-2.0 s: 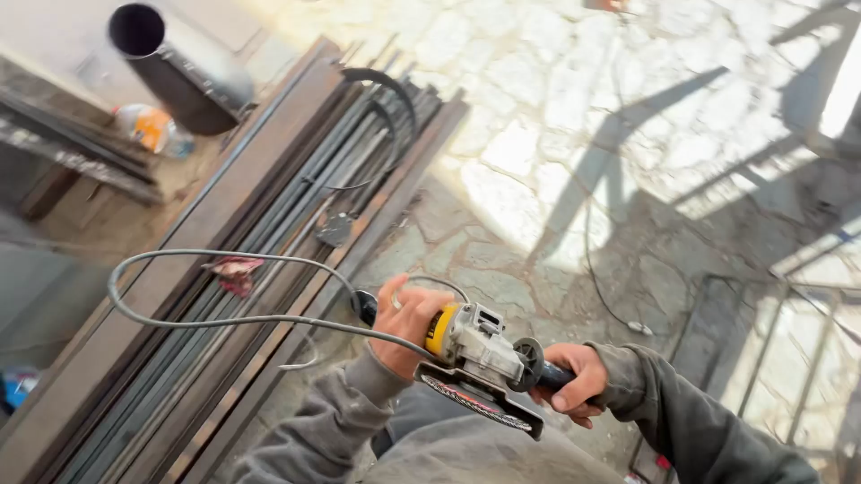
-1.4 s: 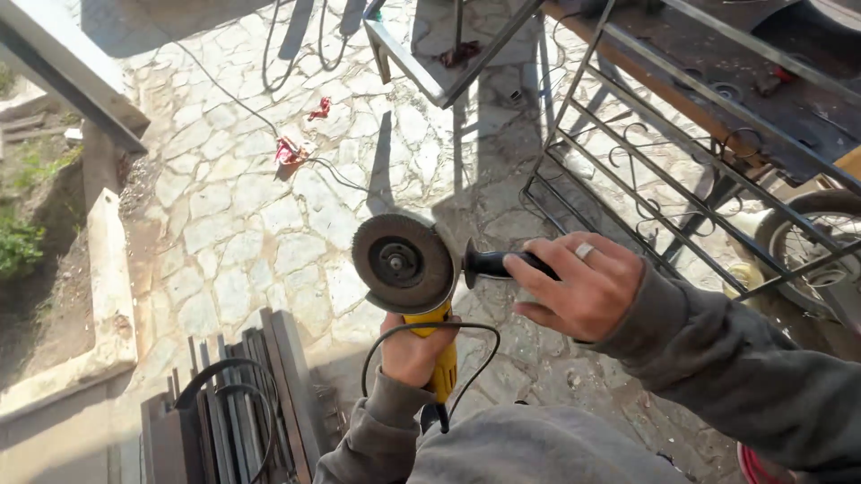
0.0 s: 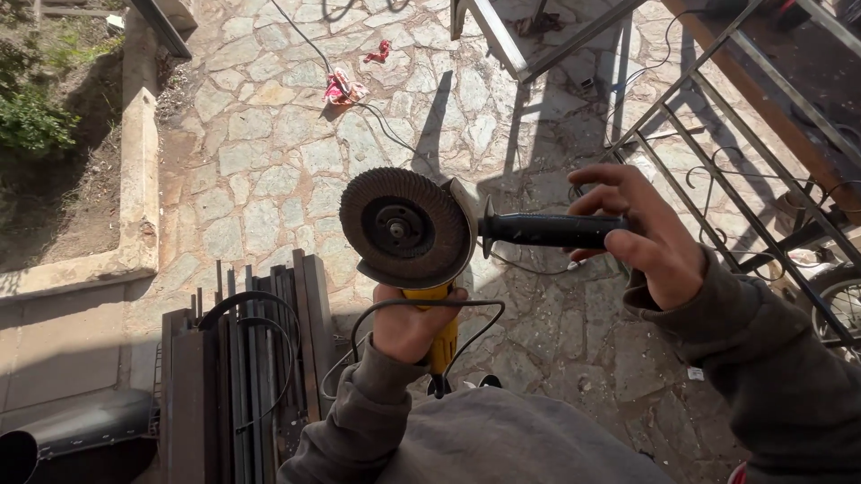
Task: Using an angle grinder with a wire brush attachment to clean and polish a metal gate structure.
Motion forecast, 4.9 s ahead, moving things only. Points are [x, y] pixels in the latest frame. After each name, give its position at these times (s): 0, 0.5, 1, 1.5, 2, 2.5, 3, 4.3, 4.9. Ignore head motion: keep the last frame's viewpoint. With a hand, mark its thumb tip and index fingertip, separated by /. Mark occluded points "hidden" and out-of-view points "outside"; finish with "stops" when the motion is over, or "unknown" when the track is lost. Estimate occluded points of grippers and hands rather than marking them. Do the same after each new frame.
yellow angle grinder with flap disc: [417, 266] [366, 312] [264, 365] [258, 396] [262, 412] [218, 434] [173, 449] [215, 431] [256, 438]
black grinder side handle: [549, 230] [487, 257] [392, 357] [375, 419] [377, 440] [331, 429] [278, 416] [303, 422] [337, 439]
left hand: [460, 302]/[450, 265] [407, 338]/[387, 310] [243, 403]/[233, 363] [194, 434]/[203, 383] [183, 453]/[185, 398] [170, 475]/[169, 407] [152, 432]/[119, 403] [200, 461]/[202, 417] [238, 450]/[245, 422]
right hand: [602, 241]/[600, 174] [522, 266]/[496, 240] [381, 371]/[380, 335] [354, 426]/[360, 372] [354, 465]/[347, 432] [279, 461]/[289, 408] [266, 443]/[250, 408] [267, 441]/[281, 404] [303, 440]/[312, 432]

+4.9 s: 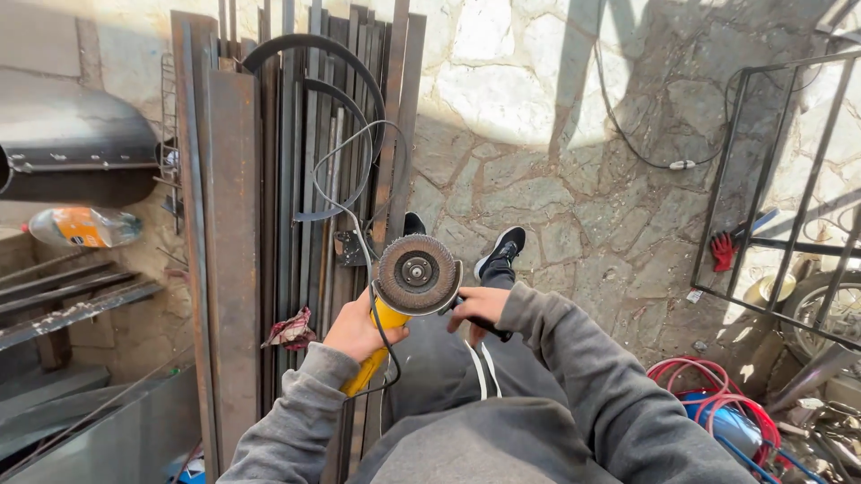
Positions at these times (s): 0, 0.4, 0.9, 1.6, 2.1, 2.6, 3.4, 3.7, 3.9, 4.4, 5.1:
yellow angle grinder with flap disc: [400, 298] [381, 257] [351, 248] [347, 236] [342, 254] [337, 287] hidden hidden hidden hidden hidden
black grinder side handle: [484, 323] [454, 257] [416, 226] [416, 216] [416, 214] [416, 214] [608, 242] [733, 181] [835, 107] outside outside
left hand: [406, 329]/[397, 284] [385, 270]/[373, 243] [361, 257]/[350, 242] [365, 245]/[351, 232] [363, 260]/[349, 249] [355, 284]/[336, 281] unknown
right hand: [455, 317]/[445, 297] [427, 246]/[426, 261] [409, 208]/[419, 236] [427, 188]/[429, 202] [431, 249]/[437, 241] [456, 198]/[444, 178] [600, 241]/[600, 254] [715, 202]/[710, 203] [821, 123]/[796, 133] outside outside

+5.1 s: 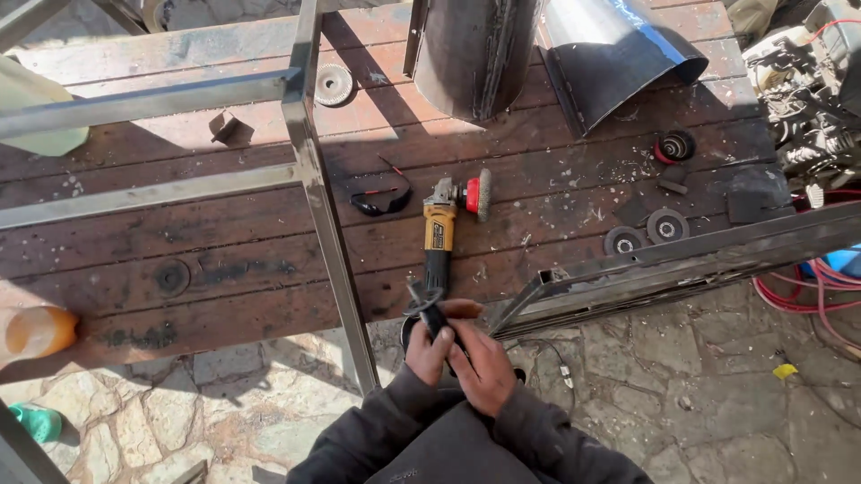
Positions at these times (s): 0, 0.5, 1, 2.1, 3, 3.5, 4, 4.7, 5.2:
black grinder side handle: [433, 317] [374, 268] [309, 338] outside outside outside outside outside outside
angle grinder with red wire cup brush: [441, 219] [450, 210] [468, 288] outside outside outside outside outside outside
left hand: [445, 322]/[464, 305] [385, 279]/[379, 267] [316, 358]/[314, 311] outside outside outside outside outside outside
right hand: [456, 345]/[452, 322] [426, 230]/[459, 222] [472, 357]/[441, 303] outside outside outside outside outside outside

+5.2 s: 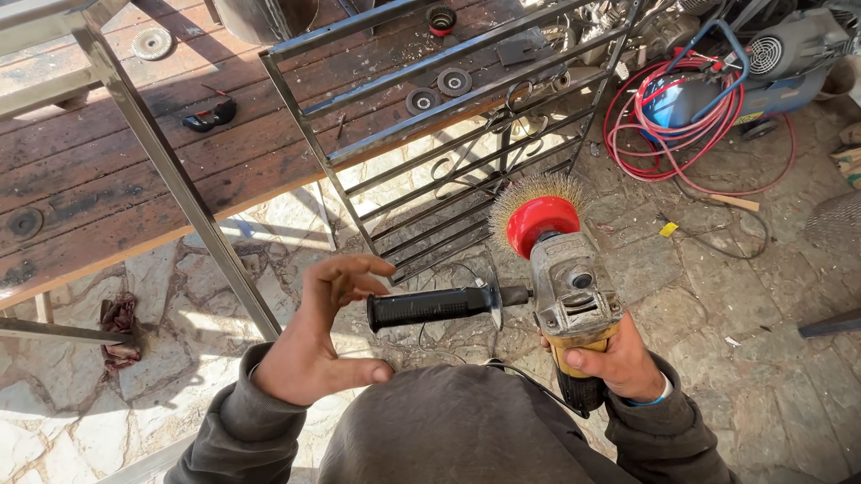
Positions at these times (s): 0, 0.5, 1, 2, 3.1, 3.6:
black grinder side handle: [437, 305] [441, 322] [443, 337] [447, 352] [449, 393] [424, 375]
angle grinder with red wire cup brush: [572, 292] [569, 302] [560, 313] [550, 321] [572, 335] [554, 317]
left hand: [386, 344]/[372, 273] [389, 333]/[399, 309] [431, 367]/[417, 317] [438, 398]/[443, 355] [416, 383]/[449, 363] [391, 375]/[427, 346]
right hand: [569, 357]/[555, 312] [570, 363]/[559, 314] [564, 379]/[555, 318] [560, 390]/[543, 327] [592, 394]/[572, 332] [572, 382]/[559, 332]

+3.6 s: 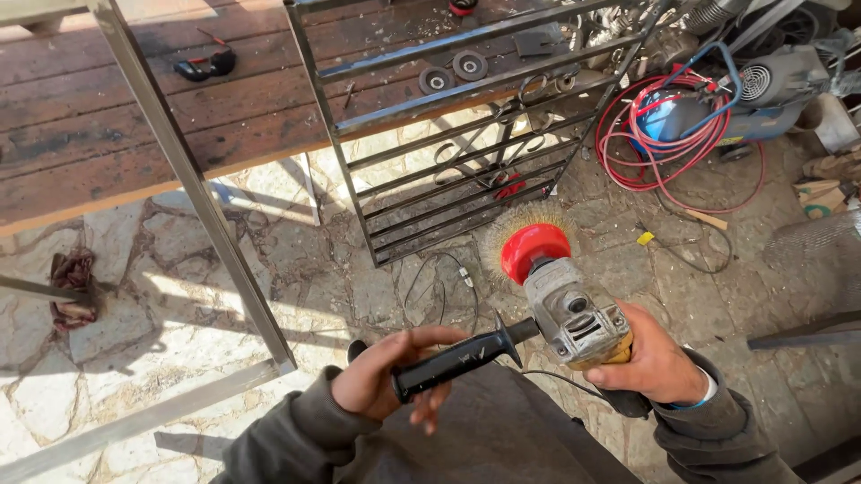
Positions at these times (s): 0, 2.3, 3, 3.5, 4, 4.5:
black grinder side handle: [457, 360] [481, 289] [466, 232] [401, 183] [381, 95] [358, 87]
angle grinder with red wire cup brush: [573, 312] [500, 238] [518, 218] [455, 154] [416, 46] [381, 52]
left hand: [427, 358]/[457, 332] [490, 307]/[476, 287] [471, 239]/[462, 230] [401, 187]/[398, 189] [380, 95]/[385, 100] [352, 78]/[370, 89]
right hand: [589, 376]/[574, 327] [542, 265]/[511, 233] [514, 254]/[536, 226] [447, 184]/[484, 147] [439, 80]/[453, 23] [407, 74]/[413, 27]

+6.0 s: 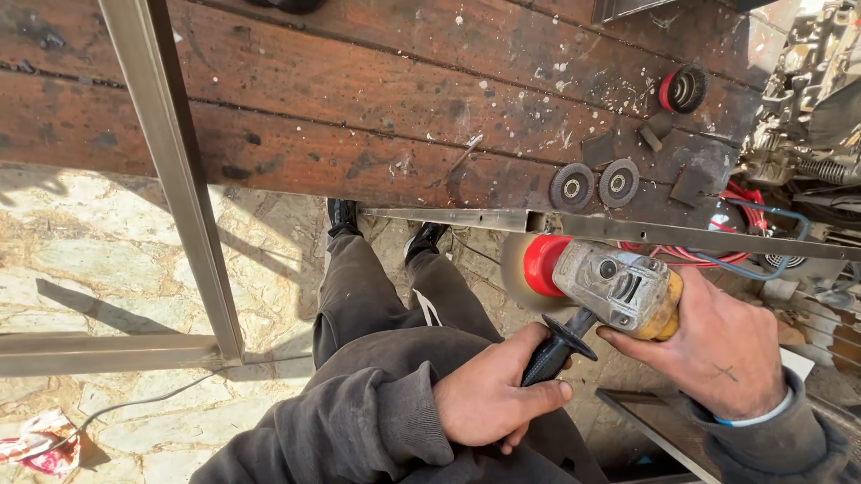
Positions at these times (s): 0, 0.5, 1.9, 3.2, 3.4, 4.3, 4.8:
black grinder side handle: [549, 356] [539, 338] [555, 371] [573, 376] [600, 400] [676, 380] [625, 314]
angle grinder with red wire cup brush: [615, 285] [605, 276] [597, 284] [625, 305] [660, 344] [699, 349] [651, 280]
left hand: [568, 389]/[566, 358] [551, 369]/[553, 348] [579, 404]/[563, 366] [588, 411]/[581, 364] [618, 444]/[610, 396] [686, 396]/[670, 374] [636, 327]/[623, 312]
right hand: [605, 335]/[666, 270] [592, 328]/[658, 274] [601, 334]/[653, 266] [620, 357]/[672, 294] [642, 386]/[702, 348] [686, 371]/[715, 346] [653, 300]/[677, 279]

